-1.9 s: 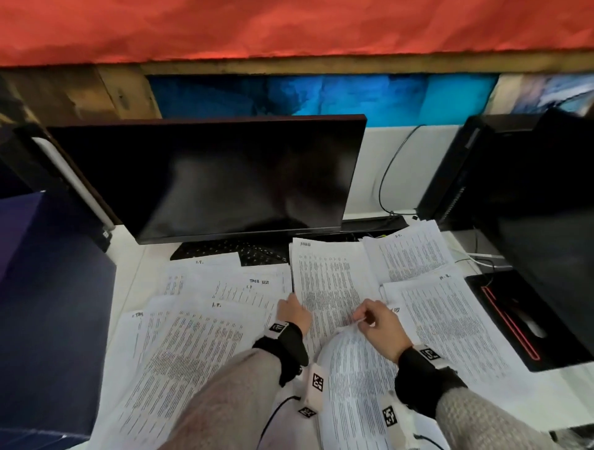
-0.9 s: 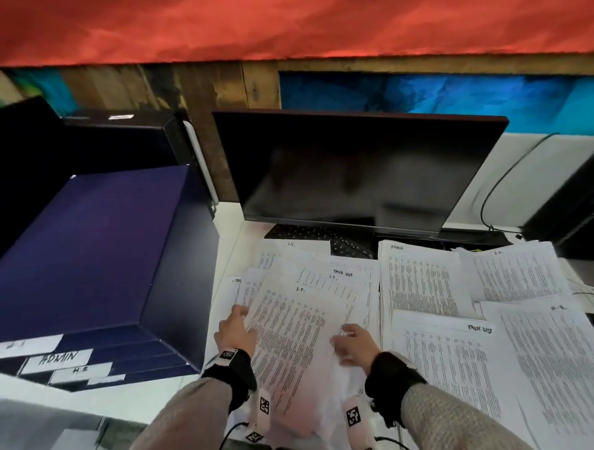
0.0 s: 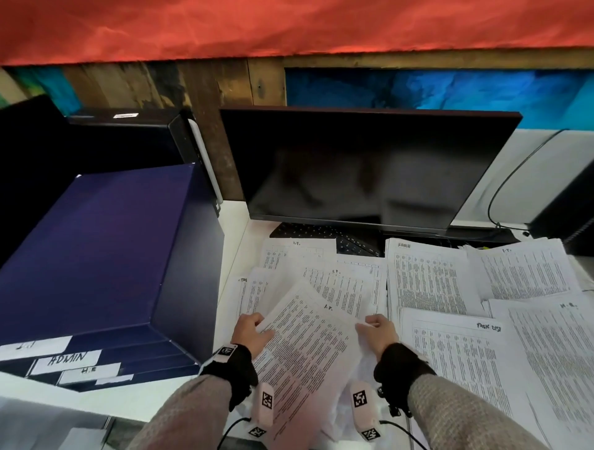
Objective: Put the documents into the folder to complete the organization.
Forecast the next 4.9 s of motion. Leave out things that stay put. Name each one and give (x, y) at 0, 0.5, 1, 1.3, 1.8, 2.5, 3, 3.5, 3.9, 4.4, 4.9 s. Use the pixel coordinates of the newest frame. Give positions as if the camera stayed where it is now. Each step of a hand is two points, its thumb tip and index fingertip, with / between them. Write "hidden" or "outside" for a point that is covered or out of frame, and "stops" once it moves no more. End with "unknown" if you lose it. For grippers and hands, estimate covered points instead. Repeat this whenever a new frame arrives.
printed sheets marked I.T.: (302, 357) (309, 355) (300, 354) (317, 355) (341, 367) (336, 371) (329, 376) (344, 376) (350, 380) (351, 381) (339, 375)
left hand: (274, 332)/(270, 328) (282, 328)/(278, 329) (275, 323)/(273, 321) (288, 317)/(277, 302) (278, 331)/(262, 314) (281, 338)/(283, 331) (268, 327)/(264, 307) (282, 325)/(297, 318) (284, 332)/(302, 338) (271, 336)/(281, 343) (301, 320)/(293, 317)
right hand: (358, 325)/(362, 323) (367, 337)/(361, 319) (347, 329)/(359, 323) (348, 348)/(355, 331) (383, 361)/(382, 357) (377, 357)/(379, 355) (364, 359)/(367, 358) (379, 352)/(378, 350) (384, 359)/(386, 362) (382, 361)/(387, 367) (371, 357)/(375, 361)

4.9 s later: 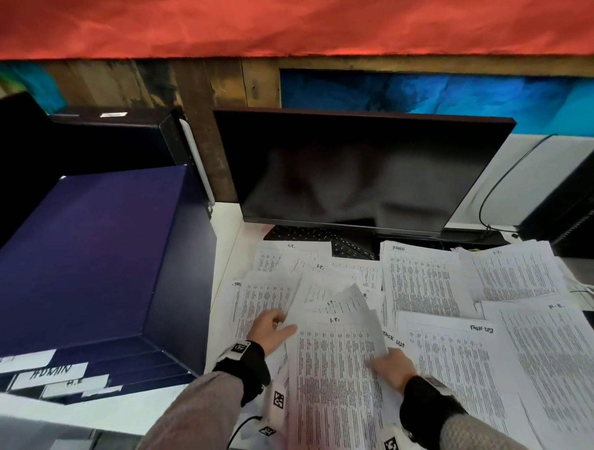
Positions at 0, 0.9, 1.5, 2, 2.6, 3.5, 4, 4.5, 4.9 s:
printed sheets marked I.T.: (336, 380) (315, 368) (273, 365) (276, 365) (270, 354) (262, 341) (294, 361) (301, 364) (304, 365)
single printed sheet marked I.T.: hidden hidden (351, 280) (316, 278) (374, 204) (307, 355) (318, 368) (304, 373) (308, 374)
left hand: (296, 325)/(289, 322) (254, 333)/(244, 306) (236, 345)/(241, 324) (233, 344)/(234, 322) (240, 329)/(255, 322) (263, 326)/(249, 330) (247, 319)/(244, 327) (252, 322)/(243, 323) (241, 308)/(234, 324)
right hand: (368, 361)/(372, 365) (356, 353)/(348, 345) (354, 291)/(352, 280) (338, 287)/(342, 293) (463, 176)/(466, 183) (346, 306)/(354, 306) (365, 334)/(360, 329) (339, 325)/(336, 318) (345, 328)/(361, 338)

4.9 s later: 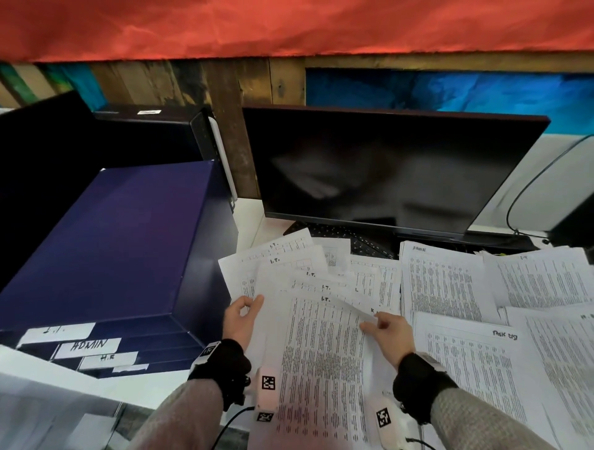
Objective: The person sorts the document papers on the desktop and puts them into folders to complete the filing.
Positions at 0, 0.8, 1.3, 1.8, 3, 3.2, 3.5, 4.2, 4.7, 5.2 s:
printed sheets marked I.T.: (320, 357) (334, 361) (325, 355) (304, 346) (283, 347) (278, 344) (306, 357) (286, 282) (303, 269) (295, 265)
single printed sheet marked I.T.: (323, 366) (343, 366) (339, 360) (310, 354) (292, 356) hidden hidden hidden hidden hidden
single printed sheet marked I.T.: (334, 252) (334, 252) (334, 252) (319, 246) (360, 301) (327, 352) (312, 362) (292, 309) (305, 282) (299, 267)
left hand: (261, 299)/(253, 313) (273, 295)/(271, 294) (264, 301)/(259, 310) (254, 327)/(251, 279) (245, 318)/(239, 275) (246, 317)/(222, 275) (251, 313)/(215, 285) (253, 259)/(251, 243) (270, 264)/(255, 252) (269, 274)/(252, 263)
right hand: (362, 325)/(378, 335) (371, 317)/(363, 313) (366, 298)/(366, 298) (348, 263)/(345, 258) (427, 259)/(432, 226) (379, 310)/(384, 286) (356, 334)/(363, 314) (341, 280)/(338, 259) (330, 261)/(345, 243) (334, 269)/(342, 255)

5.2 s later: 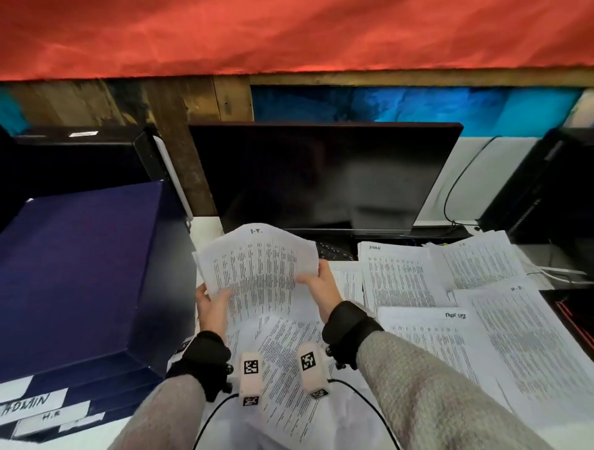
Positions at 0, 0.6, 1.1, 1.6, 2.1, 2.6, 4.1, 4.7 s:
printed sheets marked I.T.: (260, 278) (289, 254) (399, 275) (415, 287) (412, 287) (433, 265) (478, 264) (478, 264)
single printed sheet marked I.T.: (260, 278) (292, 253) (420, 270) (436, 281) (432, 282) (454, 260) hidden hidden
paper stack marked H.R.: (515, 348) (515, 348) (515, 348) (518, 334) (514, 336) (527, 364) (530, 343) (523, 348)
printed sheet marked Task List: (288, 380) (288, 380) (288, 380) (288, 380) (288, 380) (288, 380) (288, 380) (324, 358)
left hand: (233, 291)/(215, 282) (245, 274)/(243, 270) (365, 271)/(370, 266) (387, 287)/(371, 270) (384, 291)/(366, 274) (411, 283)/(399, 262) (392, 309)/(400, 310) (286, 351)/(257, 333)
right hand: (298, 277)/(304, 263) (323, 270)/(322, 258) (482, 303)/(471, 283) (494, 316)/(463, 286) (483, 314)/(464, 288) (552, 311)/(543, 297) (484, 307)/(475, 284) (351, 348)/(361, 339)

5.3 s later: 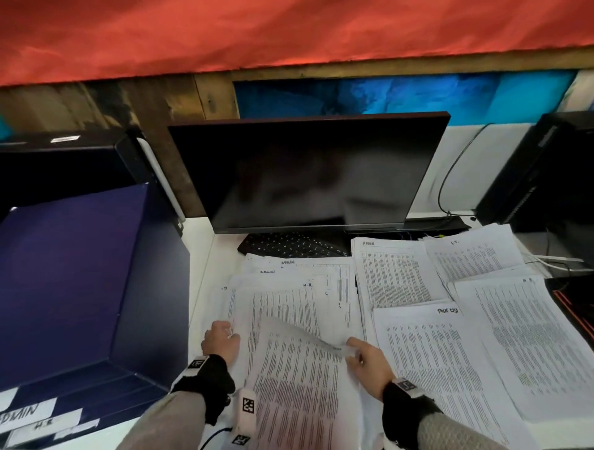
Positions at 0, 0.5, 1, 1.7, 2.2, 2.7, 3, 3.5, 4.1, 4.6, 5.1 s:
printed sheet marked Task List: (297, 385) (276, 394) (282, 396) (283, 392) (287, 396) (271, 399) (286, 391) (433, 388) (420, 377) stops
printed sheets marked H.R.: (280, 311) (283, 310) (282, 313) (292, 314) (297, 320) (270, 326) (251, 335) (268, 379) (264, 384) (265, 387) (265, 378)
left hand: (233, 338)/(229, 326) (235, 334)/(234, 324) (238, 353)/(246, 339) (254, 340)/(263, 319) (244, 350)/(257, 340) (234, 335)/(236, 338) (228, 335)/(230, 341) (231, 334)/(225, 340) (226, 338)/(225, 341) (227, 348)/(225, 358) (225, 337)/(228, 332)
right hand: (350, 356)/(341, 352) (325, 364)/(324, 344) (330, 360)/(331, 344) (326, 361)/(324, 349) (327, 362)/(331, 346) (306, 358)/(313, 345) (333, 365)/(336, 347) (462, 340)/(478, 326) (305, 350)/(312, 338) (304, 332)/(306, 328) (294, 340)/(304, 328)

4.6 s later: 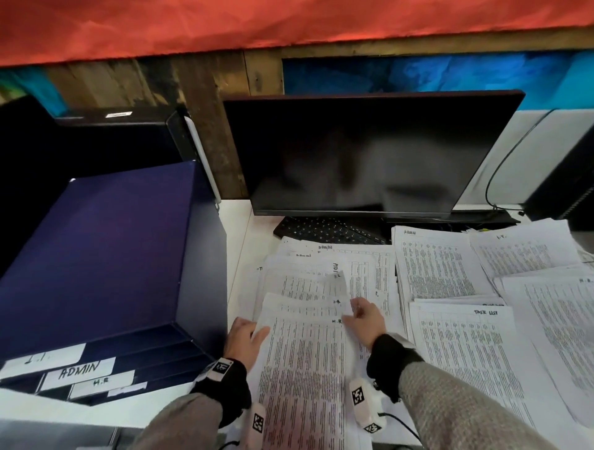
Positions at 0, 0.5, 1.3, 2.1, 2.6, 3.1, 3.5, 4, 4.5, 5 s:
printed sheets marked H.R.: (302, 366) (303, 358) (351, 371) (353, 376) (339, 383) (328, 365) (294, 355) (294, 351) (291, 347) (291, 347)
pile of mixed printed sheets: (348, 278) (348, 278) (305, 294) (306, 295) (313, 277) (297, 268) (353, 298) (349, 293) (338, 296) (351, 297)
left hand: (267, 326)/(263, 336) (264, 315)/(267, 311) (272, 321)/(261, 311) (272, 326)/(262, 325) (260, 291)/(258, 293) (267, 287)/(263, 283) (248, 333)/(252, 319) (246, 332)/(252, 319) (247, 329)/(247, 312) (245, 332)/(246, 315)
right hand: (343, 317)/(346, 313) (337, 322)/(343, 312) (392, 361)/(384, 349) (396, 363)/(388, 351) (380, 374)/(379, 373) (374, 357)/(364, 347) (374, 318)/(371, 307) (366, 301)/(374, 305) (344, 314)/(353, 321) (356, 320)/(351, 329)

